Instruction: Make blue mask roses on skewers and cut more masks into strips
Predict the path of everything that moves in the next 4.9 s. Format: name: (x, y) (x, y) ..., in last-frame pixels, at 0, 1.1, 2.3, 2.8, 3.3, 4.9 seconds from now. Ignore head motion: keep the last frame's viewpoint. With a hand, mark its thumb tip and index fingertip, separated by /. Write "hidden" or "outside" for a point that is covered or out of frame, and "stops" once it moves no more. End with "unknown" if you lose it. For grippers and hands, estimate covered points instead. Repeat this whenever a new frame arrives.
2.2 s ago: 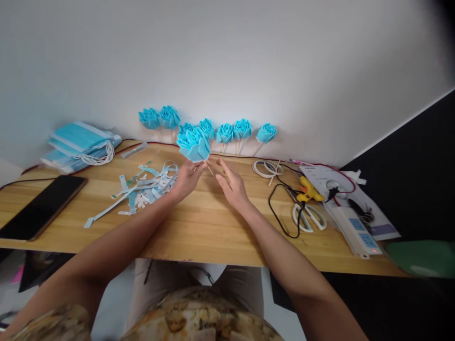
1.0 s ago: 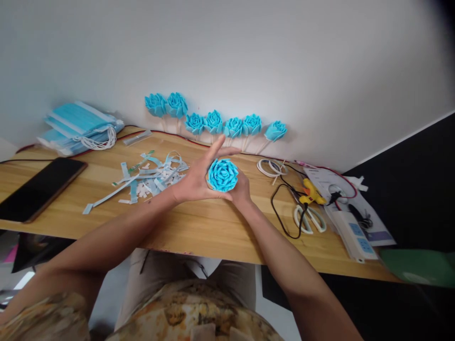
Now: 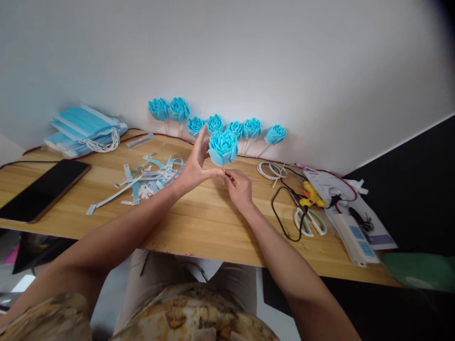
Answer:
blue mask rose on skewer: (223, 147) (223, 164) (228, 179) (221, 166) (225, 177) (228, 180)
left hand: (222, 178)/(206, 123) (231, 183)/(226, 139) (229, 180)/(222, 182) (221, 170)/(222, 172) (221, 177)/(222, 177) (225, 177)/(224, 180)
right hand: (222, 174)/(218, 174) (223, 175)/(222, 177) (220, 179)/(218, 178) (237, 173)/(240, 151) (211, 192)/(230, 157) unknown

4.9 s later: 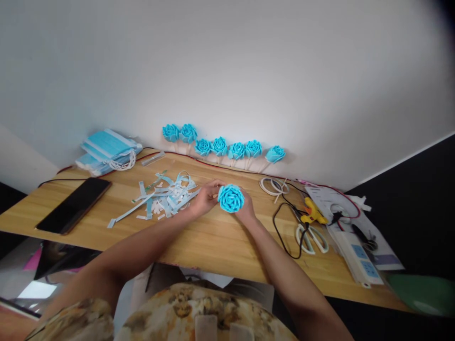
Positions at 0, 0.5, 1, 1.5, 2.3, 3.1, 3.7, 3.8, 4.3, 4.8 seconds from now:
blue mask rose on skewer: (231, 198) (220, 180) (220, 179) (215, 172) (218, 173) (218, 167) (216, 165) (212, 161) (205, 161) (207, 165)
blue mask rose on skewer: (275, 153) (275, 153) (275, 153) (275, 154) (313, 136) (239, 165) (231, 157) (232, 156) (225, 157) (226, 161)
blue mask rose on skewer: (253, 148) (253, 148) (253, 148) (253, 148) (253, 148) (253, 148) (253, 148) (253, 148) (267, 143) (246, 165)
left hand: (229, 196)/(228, 198) (227, 192)/(224, 191) (225, 191)/(223, 191) (222, 187)/(223, 191) (223, 188)/(224, 192) (222, 186)/(224, 191) (220, 182)/(219, 190) (219, 180)/(218, 188) (220, 179)/(220, 181) (223, 182)/(226, 184)

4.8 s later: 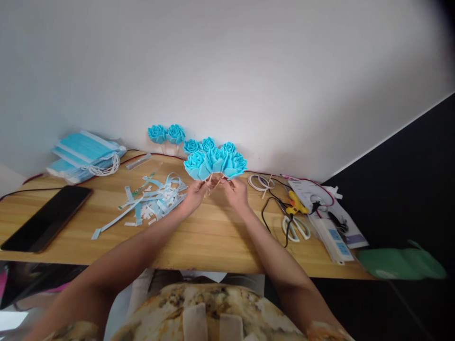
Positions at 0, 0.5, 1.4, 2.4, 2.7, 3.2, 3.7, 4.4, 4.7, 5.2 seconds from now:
blue mask rose on skewer: (197, 166) (188, 169) (173, 166) (187, 176) (191, 179) (171, 166) (169, 168) (171, 172) (176, 174) (179, 175)
blue mask rose on skewer: (216, 161) (206, 153) (190, 150) (202, 158) (206, 160) (182, 154) (176, 153) (180, 156) (185, 158) (189, 157)
blue mask rose on skewer: (235, 165) (221, 160) (207, 149) (217, 157) (220, 159) (190, 148) (185, 147) (193, 150) (201, 151) hidden
blue mask rose on skewer: (228, 149) (228, 149) (261, 135) (220, 184) (224, 179) (198, 154) (191, 152) (197, 160) (201, 165) (204, 169)
blue mask rose on skewer: (208, 144) (208, 144) (208, 144) (208, 144) (208, 144) (208, 144) (207, 147) (228, 167) (223, 175) (233, 166)
left hand: (213, 182)/(216, 183) (211, 181)/(210, 185) (205, 175)/(201, 177) unknown
right hand: (220, 180)/(218, 182) (224, 176)/(219, 176) (242, 146)/(238, 146) (219, 188)/(217, 191) (216, 187)/(215, 186) (228, 170)/(223, 167) (206, 156)/(207, 159) (219, 172)/(218, 173) (215, 179)/(215, 178) (221, 175)/(219, 183)

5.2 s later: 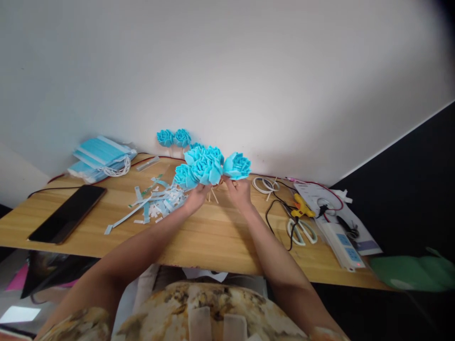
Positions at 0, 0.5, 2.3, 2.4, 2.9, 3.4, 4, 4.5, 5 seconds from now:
blue mask rose on skewer: (185, 176) (188, 174) (183, 171) (187, 174) (193, 176) (193, 176) (116, 158) (120, 157) (159, 159)
blue mask rose on skewer: (237, 167) (234, 165) (225, 154) (230, 159) (238, 159) (239, 163) hidden hidden hidden
blue mask rose on skewer: (197, 147) (197, 147) hidden (235, 181) (232, 176) (231, 181) (128, 121) (135, 120) (188, 136)
blue mask rose on skewer: (182, 137) (182, 137) (182, 137) (182, 137) (182, 137) (182, 137) (182, 137) (184, 137) (228, 145)
left hand: (214, 181)/(216, 179) (214, 180)/(213, 181) (215, 178)/(213, 181) (217, 181)/(216, 181) (224, 188)/(224, 192) (223, 189)/(217, 186) (161, 145)/(158, 153) (161, 147)/(163, 155) (196, 161)/(196, 167)

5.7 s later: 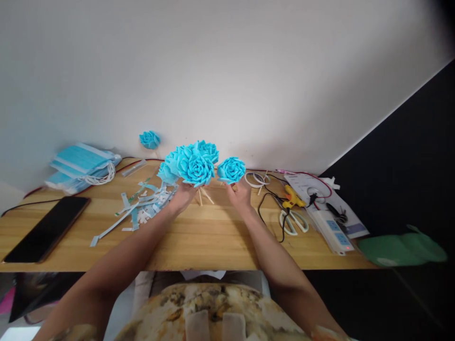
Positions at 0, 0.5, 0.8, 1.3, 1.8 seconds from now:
blue mask rose on skewer: (168, 171) (175, 173) (178, 172) (71, 160) (51, 166)
blue mask rose on skewer: (207, 152) (215, 155) (220, 154) hidden hidden
blue mask rose on skewer: (198, 169) (203, 174) (210, 170) hidden hidden
blue mask rose on skewer: (232, 170) (231, 175) (234, 174) (97, 102) (62, 101)
left hand: (207, 182)/(204, 181) (213, 190)/(207, 184) (213, 188)/(208, 190) (131, 140)/(132, 147) (103, 142)/(109, 149)
right hand: (225, 180)/(226, 186) (213, 187)/(213, 190) (215, 186)/(212, 187) (183, 159)/(180, 159) unknown

